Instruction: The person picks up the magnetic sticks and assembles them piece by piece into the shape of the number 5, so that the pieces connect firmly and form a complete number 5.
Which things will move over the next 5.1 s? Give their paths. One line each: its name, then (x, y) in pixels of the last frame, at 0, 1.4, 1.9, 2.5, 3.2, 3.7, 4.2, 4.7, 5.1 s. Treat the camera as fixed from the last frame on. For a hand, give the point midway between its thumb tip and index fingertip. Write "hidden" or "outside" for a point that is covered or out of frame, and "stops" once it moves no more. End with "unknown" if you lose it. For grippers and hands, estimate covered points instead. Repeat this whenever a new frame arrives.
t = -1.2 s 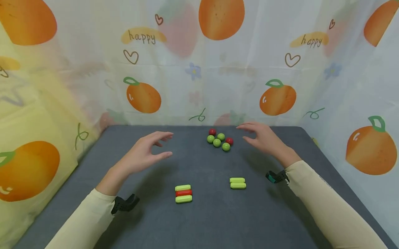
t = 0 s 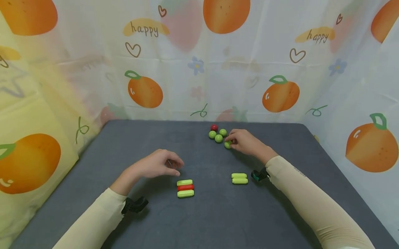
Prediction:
lime green magnetic stick: (185, 183) (187, 181) (192, 162) (198, 150) (208, 148) (212, 148) stops
left hand: (178, 170) (180, 182) (187, 163) (194, 151) (203, 149) (207, 148) (207, 147) (209, 132) (211, 135)

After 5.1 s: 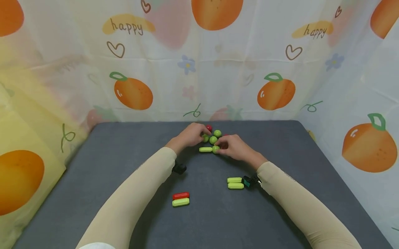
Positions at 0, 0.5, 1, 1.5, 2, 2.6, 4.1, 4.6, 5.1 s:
green magnetic ball: (206, 138) (201, 139) (193, 145) (190, 150) (192, 153) stops
left hand: (205, 137) (199, 139) (191, 144) (188, 149) stops
right hand: (211, 149) (210, 150) (210, 152) (209, 152) (210, 152) (209, 152) (221, 138) (223, 139) (226, 148)

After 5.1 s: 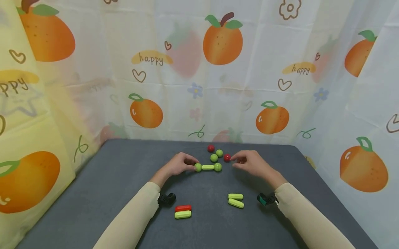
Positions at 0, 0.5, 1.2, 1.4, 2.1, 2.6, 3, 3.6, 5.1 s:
lime green magnetic stick: (236, 196) (236, 196) (235, 196) (234, 194) (232, 190) (230, 188) (222, 184) (211, 176) (199, 173)
right hand: (228, 163) (228, 179) (227, 193) (227, 191) (227, 191) (224, 188) (217, 184) (206, 175) (194, 173)

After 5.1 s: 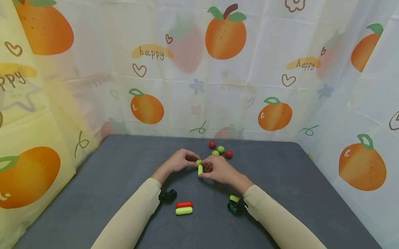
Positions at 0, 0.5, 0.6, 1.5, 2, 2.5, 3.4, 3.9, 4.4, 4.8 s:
right hand: (195, 170) (195, 171) (195, 170) (207, 164) (212, 151) (211, 153) (209, 153) (210, 152) (209, 156) (208, 160)

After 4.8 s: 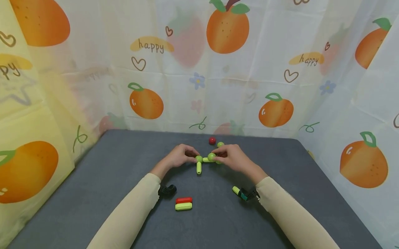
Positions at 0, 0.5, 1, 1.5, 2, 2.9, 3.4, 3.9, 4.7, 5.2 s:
green magnetic ball: (211, 157) (209, 169) (204, 179) (199, 178) stops
lime green magnetic stick: (238, 192) (238, 192) (238, 192) (238, 192) (238, 192) (238, 192) (238, 192) (237, 190) (225, 175) (217, 170)
left hand: (195, 158) (195, 158) (195, 158) (195, 158) (196, 158) (195, 156) (198, 171) (198, 175) stops
right hand: (208, 157) (205, 168) (200, 178) (196, 177) (196, 177) (217, 165) (231, 178) (232, 189) (220, 177) (213, 171)

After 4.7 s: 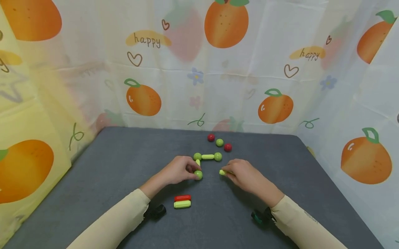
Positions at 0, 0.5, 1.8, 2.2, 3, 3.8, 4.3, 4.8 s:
lime green magnetic stick: (224, 173) (215, 168) (208, 175) stops
right hand: (219, 174) (211, 169) (203, 175) (203, 174) (220, 142) (216, 141) stops

